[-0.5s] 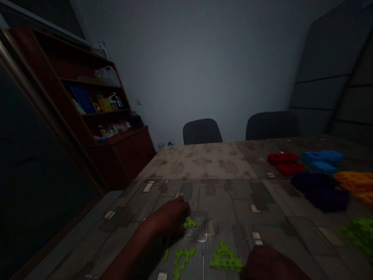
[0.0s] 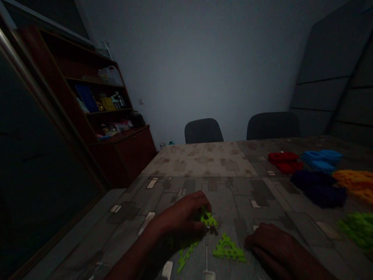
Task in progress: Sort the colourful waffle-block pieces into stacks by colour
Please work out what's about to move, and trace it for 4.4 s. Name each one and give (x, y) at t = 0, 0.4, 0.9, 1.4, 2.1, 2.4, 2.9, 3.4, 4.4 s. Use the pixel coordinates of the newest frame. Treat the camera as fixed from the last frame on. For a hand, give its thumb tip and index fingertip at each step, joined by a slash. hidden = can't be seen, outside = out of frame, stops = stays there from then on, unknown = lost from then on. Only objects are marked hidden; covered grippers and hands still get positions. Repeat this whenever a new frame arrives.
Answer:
green triangular waffle piece: (208, 220) (226, 239) (230, 246) (226, 245) (226, 245) hidden hidden hidden hidden
green triangular waffle piece: (172, 232) (172, 232) (172, 232) (172, 232) (177, 228) (221, 240) (226, 243) (226, 243) hidden
green triangular waffle piece: (186, 254) (186, 254) (186, 254) (186, 254) (186, 254) (186, 253) (185, 251) (184, 248) (224, 243)
left hand: (201, 230)/(210, 217) (215, 246)/(225, 225) (229, 273)/(231, 238) (183, 208)/(185, 200) (170, 236)/(177, 228) (209, 249)/(218, 234) (198, 263)/(206, 232) (179, 261)/(182, 250) (197, 229)/(200, 215)
right hand: (252, 244)/(248, 254) (255, 230)/(248, 232) (255, 231)/(248, 234) (255, 238)/(245, 236) (242, 257)/(227, 225) (252, 246)/(240, 212) (253, 246)/(238, 224) (252, 247)/(237, 229) outside/(224, 225)

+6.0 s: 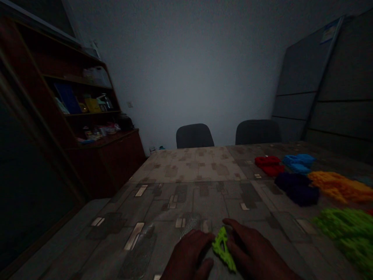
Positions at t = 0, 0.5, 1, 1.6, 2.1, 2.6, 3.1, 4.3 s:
green triangular waffle piece: (223, 247) (225, 248) (224, 253) (230, 252) (244, 250) (256, 250) (244, 256) (249, 259)
green triangular waffle piece: (223, 252) (226, 252) (225, 257) (231, 257) (249, 253) (263, 252) (247, 259) (253, 260)
left hand: (205, 267)/(214, 238) (208, 269)/(214, 240) (199, 249)/(206, 246) outside/(216, 253) unknown
right hand: (228, 241)/(221, 221) (228, 243)/(220, 220) (246, 266)/(207, 230) (249, 273)/(220, 225) (263, 271)/(232, 221) (278, 266)/(246, 218) (263, 277)/(234, 228) (273, 278)/(236, 227)

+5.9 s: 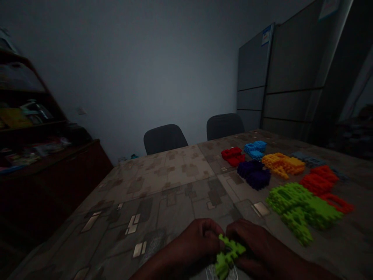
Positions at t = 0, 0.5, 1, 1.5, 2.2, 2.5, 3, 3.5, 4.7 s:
green triangular waffle piece: (229, 253) (228, 247) (226, 247) (225, 244) (247, 228) (281, 208) (294, 217) (296, 220) (300, 221)
green triangular waffle piece: (230, 257) (229, 252) (226, 251) (225, 249) (248, 234) (282, 213) (295, 221) (298, 224) hidden
right hand: (242, 262)/(227, 250) (239, 255)/(228, 246) (246, 258)/(226, 237) (246, 253)/(227, 242) (268, 236)/(252, 226) (295, 213)/(276, 200) (308, 215)/(292, 212) (317, 216)/(311, 221) unknown

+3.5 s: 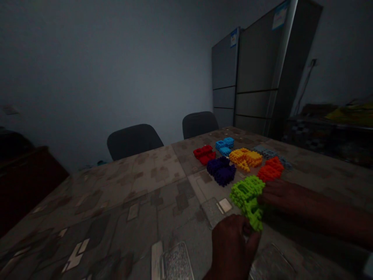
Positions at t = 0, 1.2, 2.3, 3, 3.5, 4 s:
left hand: (250, 239)/(254, 235) (253, 244)/(261, 242) (232, 225)/(243, 217) (234, 223)/(247, 218) (235, 219)/(246, 217) (233, 212)/(241, 199)

